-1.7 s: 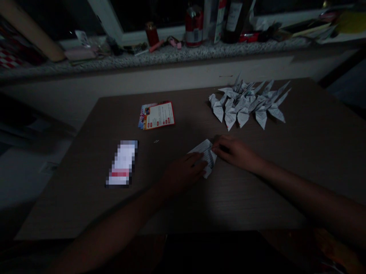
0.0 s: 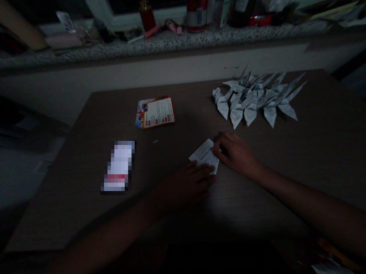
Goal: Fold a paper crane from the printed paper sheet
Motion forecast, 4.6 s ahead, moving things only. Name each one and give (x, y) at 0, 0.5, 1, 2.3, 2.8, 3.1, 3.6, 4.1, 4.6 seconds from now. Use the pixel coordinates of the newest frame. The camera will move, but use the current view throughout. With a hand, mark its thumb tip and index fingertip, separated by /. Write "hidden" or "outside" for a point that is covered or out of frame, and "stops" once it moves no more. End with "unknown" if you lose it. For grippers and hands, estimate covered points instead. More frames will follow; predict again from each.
left hand: (210, 195)/(217, 180) (211, 194)/(217, 177) (210, 193)/(217, 177) (206, 199)/(219, 181) (204, 202)/(219, 181) (205, 202)/(218, 180) (206, 198)/(214, 171) (208, 195)/(214, 171) (211, 196)/(215, 170)

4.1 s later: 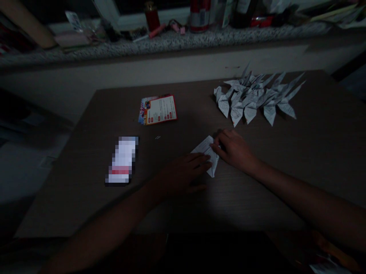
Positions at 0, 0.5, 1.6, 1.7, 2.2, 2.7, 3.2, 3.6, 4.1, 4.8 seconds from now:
left hand: (208, 189)/(213, 166) (210, 190)/(214, 166) (207, 185)/(216, 168) (208, 186)/(216, 168) (207, 185)/(216, 169) (209, 187)/(217, 169) (203, 194)/(215, 180) (204, 196)/(215, 180) (203, 195)/(217, 179) (203, 198)/(214, 181)
right hand: (212, 145)/(216, 147) (214, 145)/(218, 147) (217, 147)/(217, 144) (220, 158)/(213, 145) (228, 169)/(216, 153) (225, 161)/(220, 139) (224, 175)/(213, 155) (221, 166)/(214, 144) (223, 175)/(210, 159) (222, 174)/(210, 158)

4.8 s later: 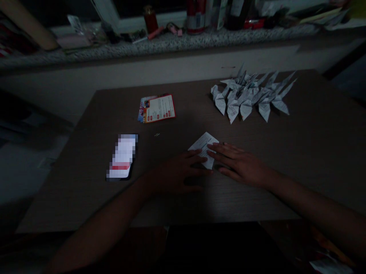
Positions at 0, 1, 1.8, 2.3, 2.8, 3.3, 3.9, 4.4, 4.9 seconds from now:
left hand: (201, 192)/(211, 175) (194, 151)/(196, 150) (207, 144)/(204, 142) (203, 173)/(208, 158) (207, 177)/(212, 159) (208, 179)/(214, 160) (206, 179)/(212, 159) (202, 179)/(212, 164) (206, 190)/(216, 165)
right hand: (219, 170)/(208, 154) (220, 173)/(210, 161) (221, 180)/(209, 168) (221, 179)/(209, 165) (218, 168)/(208, 151) (218, 166)/(208, 151) (217, 163)/(207, 151) stops

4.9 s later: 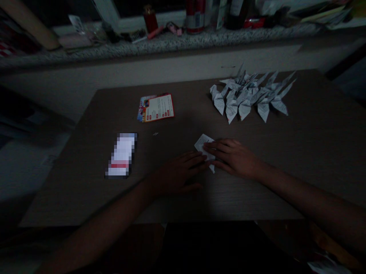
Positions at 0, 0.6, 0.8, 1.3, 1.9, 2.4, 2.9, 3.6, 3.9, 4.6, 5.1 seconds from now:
printed paper sheet: (205, 150) (206, 150) (206, 150) (206, 150) (206, 150) (206, 150) (207, 150) (207, 152) (207, 151) (208, 154) (209, 156)
left hand: (202, 189)/(213, 165) (207, 193)/(215, 168) (207, 194)/(216, 170) (207, 201)/(217, 172) (201, 185)/(209, 166) (202, 183)/(208, 164) (204, 168)/(206, 159) (201, 150)/(202, 140) (205, 146)/(204, 140) (204, 146)/(205, 141) (204, 140)/(208, 144)
right hand: (213, 164)/(203, 149) (213, 164)/(203, 148) (213, 164)/(203, 147) (213, 163)/(203, 148) (213, 169)/(204, 147) (213, 169)/(203, 148) (210, 147)/(207, 139) (212, 146)/(210, 135) (211, 144)/(209, 137) (211, 145)/(208, 147) (213, 144)/(209, 144)

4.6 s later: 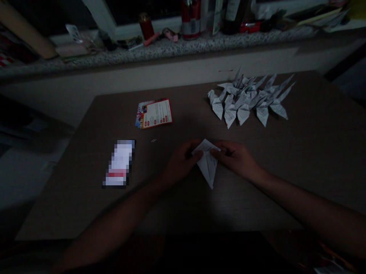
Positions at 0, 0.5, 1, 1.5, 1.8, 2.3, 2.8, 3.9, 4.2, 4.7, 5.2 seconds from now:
left hand: (203, 153)/(205, 147) (203, 147)/(208, 151) (204, 152)/(204, 146) (203, 150)/(203, 152) (203, 151)/(203, 153) (205, 152)/(205, 154) (204, 152)/(206, 157) (200, 149)/(199, 152) (199, 154)/(198, 146) (200, 158)/(199, 151) (199, 158)/(203, 146)
right hand: (211, 151)/(208, 152) (212, 151)/(208, 150) (211, 152)/(208, 149) (211, 152)/(207, 151) (209, 153)/(207, 153) (211, 152)/(212, 156) (210, 155)/(211, 158) (213, 153)/(210, 151) (213, 151)/(211, 149) (213, 149)/(217, 146) (212, 154)/(207, 145)

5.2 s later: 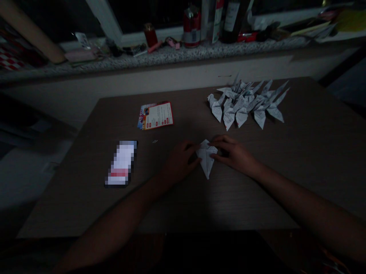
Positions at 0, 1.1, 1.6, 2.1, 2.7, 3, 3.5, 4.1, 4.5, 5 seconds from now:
printed paper sheet: (206, 158) (207, 159) (208, 160) (209, 160) (209, 160) (209, 160) (208, 160) (209, 158) (208, 151) (207, 150)
left hand: (199, 159)/(202, 147) (195, 162)/(201, 150) (197, 164)/(206, 154) (198, 165)/(207, 158) (204, 173)/(205, 168) (204, 168)/(205, 167) (205, 167)/(205, 154) (199, 153)/(199, 154) (198, 150)/(199, 150) (199, 149)/(201, 145)
right hand: (212, 155)/(206, 147) (217, 158)/(216, 155) (220, 161)/(213, 161) (219, 171)/(213, 163) (218, 171)/(213, 165) (218, 172)/(213, 166) (217, 159)/(208, 155) (211, 155)/(207, 150) (209, 147)/(209, 147) (208, 148)/(205, 141)

